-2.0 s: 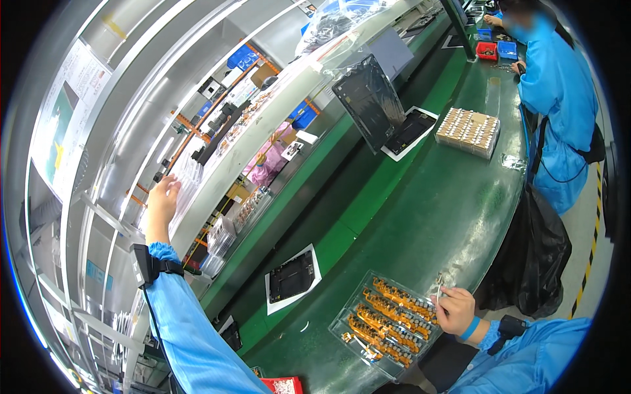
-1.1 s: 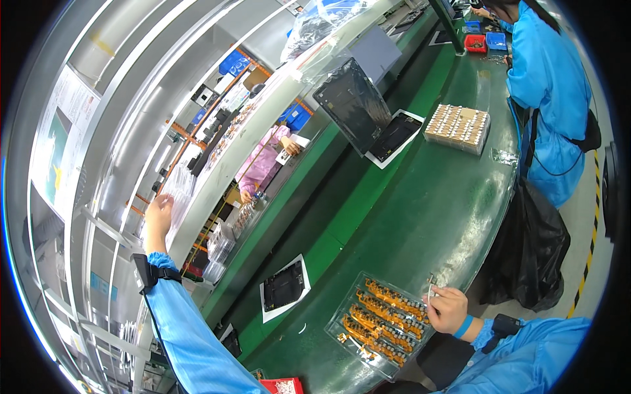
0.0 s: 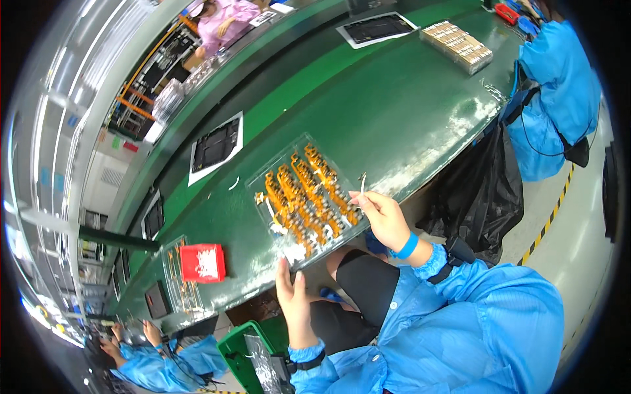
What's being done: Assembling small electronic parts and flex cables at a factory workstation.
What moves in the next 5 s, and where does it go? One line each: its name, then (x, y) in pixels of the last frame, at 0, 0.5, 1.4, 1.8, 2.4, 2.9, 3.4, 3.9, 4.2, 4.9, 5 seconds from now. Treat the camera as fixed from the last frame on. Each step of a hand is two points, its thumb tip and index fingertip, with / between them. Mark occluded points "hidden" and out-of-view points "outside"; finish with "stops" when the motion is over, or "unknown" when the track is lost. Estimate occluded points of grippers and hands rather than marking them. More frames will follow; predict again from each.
orange flex cable with white backing: (362, 189) (358, 248) (302, 371) (317, 363) (324, 326) (408, 217) (378, 177) (410, 186) (398, 180) (219, 290) (217, 284)
red bin of white paper scraps: (202, 263) (202, 263) (202, 263) (202, 263) (202, 263) (217, 265) stops
left hand: (300, 275)/(286, 261) (292, 304)/(301, 289) (308, 370)/(302, 377) (323, 362)/(317, 370) (283, 329)/(278, 332) (240, 272)/(233, 267) (382, 306)/(381, 301) (380, 304)/(381, 306) (357, 288)/(357, 290) (223, 300)/(215, 298) (221, 291)/(214, 288)
right hand: (361, 198)/(354, 199) (363, 264)/(353, 270) (308, 375)/(301, 366) (313, 362)/(315, 361) (330, 325)/(325, 326) (411, 201)/(402, 205) (373, 156)/(369, 159) (408, 164)/(405, 165) (397, 162)/(396, 164) (222, 286)/(225, 289) (221, 280)/(223, 282)

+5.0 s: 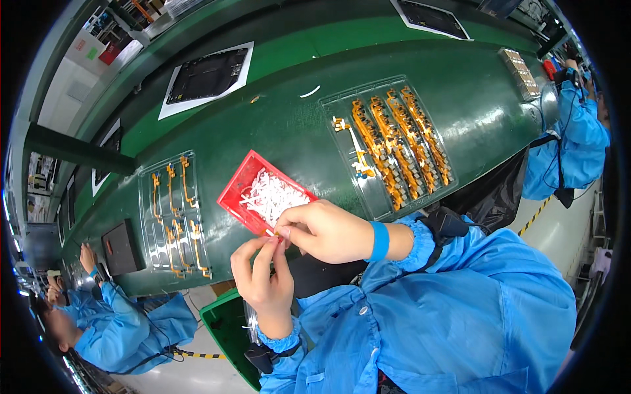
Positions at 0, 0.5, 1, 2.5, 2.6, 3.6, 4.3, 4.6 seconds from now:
orange flex cable with white backing: (274, 233) (283, 223) (282, 217) (299, 232) (300, 232) (308, 239) (314, 239) (304, 225)
left hand: (275, 246)/(272, 241) (278, 226)/(273, 225) (253, 217)/(254, 221) (289, 237)/(282, 224) (289, 236)/(284, 221) (297, 239)/(293, 223) (295, 233)/(294, 230) (246, 214)/(246, 215)
right hand: (286, 227)/(283, 231) (291, 221)/(286, 224) (295, 214)/(290, 213) (309, 241)/(306, 237) (309, 241)/(306, 237) (316, 239)/(310, 235) (319, 238)/(312, 236) (318, 230)/(306, 226)

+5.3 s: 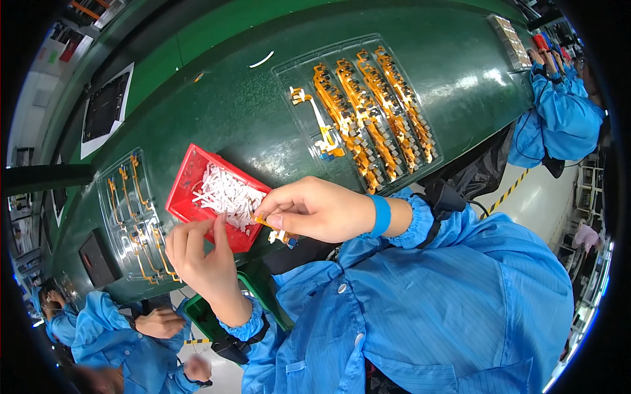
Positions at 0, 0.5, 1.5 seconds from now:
left hand: (212, 219)/(207, 220) (274, 248)/(267, 246) (265, 246)/(260, 247)
right hand: (271, 223)/(258, 220) (272, 230)/(260, 231) (275, 238)/(251, 220)

